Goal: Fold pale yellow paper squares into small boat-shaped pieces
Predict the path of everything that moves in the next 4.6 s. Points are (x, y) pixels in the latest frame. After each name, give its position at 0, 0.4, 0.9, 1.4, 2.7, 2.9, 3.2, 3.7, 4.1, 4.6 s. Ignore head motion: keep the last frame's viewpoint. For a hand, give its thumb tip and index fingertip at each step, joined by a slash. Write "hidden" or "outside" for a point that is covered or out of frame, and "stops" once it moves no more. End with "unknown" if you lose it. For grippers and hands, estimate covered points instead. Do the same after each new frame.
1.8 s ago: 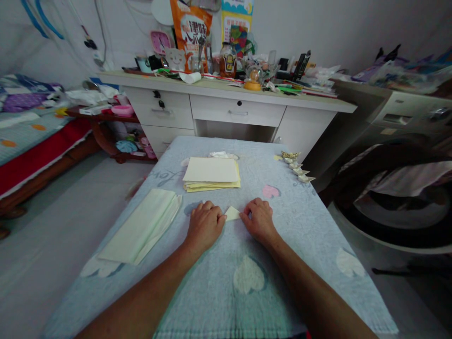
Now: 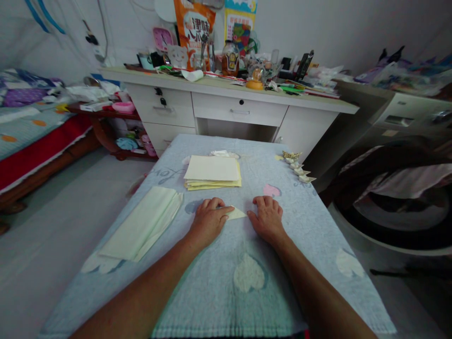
left hand: (225, 217)/(235, 209) (226, 216)/(235, 207) (217, 218)/(225, 200) (228, 221)/(232, 212) (235, 217)/(234, 208) (234, 216)/(236, 207) (232, 214)/(233, 205) (228, 206)/(231, 204) (236, 214)/(231, 209) (240, 219)/(237, 218)
right hand: (250, 211)/(253, 203) (238, 219)/(229, 218) (240, 222)/(230, 219) (236, 219)/(232, 212) (240, 216)/(244, 209) (242, 216)/(243, 209) (245, 218)/(237, 210) (245, 222)/(233, 215) (242, 214)/(242, 212) (239, 214)/(243, 221)

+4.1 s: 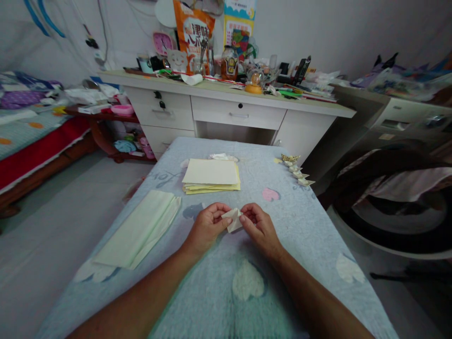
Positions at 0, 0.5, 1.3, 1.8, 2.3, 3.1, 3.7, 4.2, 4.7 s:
left hand: (234, 219)/(230, 214) (239, 224)/(236, 223) (239, 231)/(232, 234) (239, 227)/(234, 228) (234, 220)/(233, 218) (224, 228)/(230, 228) (228, 229)/(231, 229) (226, 226)/(230, 229) (228, 224)/(227, 226)
right hand: (241, 219)/(241, 216) (238, 219)/(241, 226) (238, 220)/(241, 226) (238, 223)/(241, 224) (239, 223)/(241, 231) (243, 232)/(237, 222) (238, 230)/(234, 226) (239, 226)/(234, 227) (237, 224)/(236, 226)

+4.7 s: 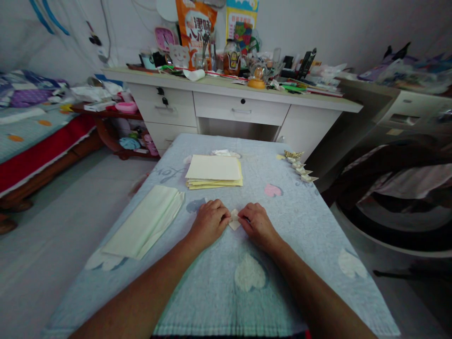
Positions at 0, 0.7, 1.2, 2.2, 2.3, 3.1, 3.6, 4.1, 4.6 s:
left hand: (230, 218)/(230, 221) (229, 214)/(227, 217) (228, 214)/(226, 217) (224, 214)/(223, 217) (222, 213)/(223, 215) (231, 215)/(227, 213) stops
right hand: (240, 219)/(238, 220) (241, 214)/(244, 218) (241, 214)/(245, 218) (237, 214)/(241, 208) (237, 215)/(241, 208) (235, 214)/(242, 209) (241, 216)/(244, 204) (250, 216)/(245, 201) (236, 215)/(244, 200)

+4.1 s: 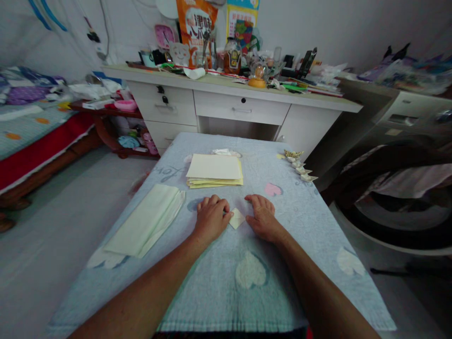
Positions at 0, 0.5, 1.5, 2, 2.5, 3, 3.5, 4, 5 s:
left hand: (231, 214)/(227, 213) (229, 215)/(227, 212) (231, 221)/(237, 211) (236, 216)/(238, 215) (237, 217)/(235, 218) (236, 217)/(235, 219) (237, 217)/(235, 220) (236, 213)/(231, 211) (226, 225)/(230, 226)
right hand: (250, 215)/(245, 200) (236, 214)/(244, 199) (237, 224)/(239, 219) (241, 216)/(243, 216) (239, 215)/(242, 219) (240, 215)/(242, 221) (241, 216)/(242, 222) (237, 219)/(241, 216) (241, 227)/(237, 226)

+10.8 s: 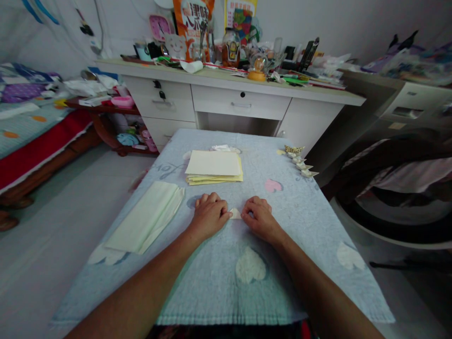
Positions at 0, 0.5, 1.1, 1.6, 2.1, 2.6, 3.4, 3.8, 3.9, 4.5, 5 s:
left hand: (230, 214)/(224, 215) (230, 214)/(225, 215) (230, 214)/(237, 216) (235, 217)/(236, 215) (233, 215)/(235, 216) (228, 215)/(227, 210) (226, 215)/(226, 214) (226, 214)/(226, 214) (227, 214)/(226, 214) (228, 216)/(228, 211) (231, 219)/(236, 213)
right hand: (243, 214)/(243, 218) (242, 215)/(243, 218) (243, 214)/(243, 218) (243, 214)/(243, 216) (237, 213)/(242, 213) (236, 214)/(238, 202) (241, 214)/(239, 194) (233, 215)/(240, 193) (233, 214)/(238, 192) (243, 215)/(242, 192) (240, 220)/(240, 213)

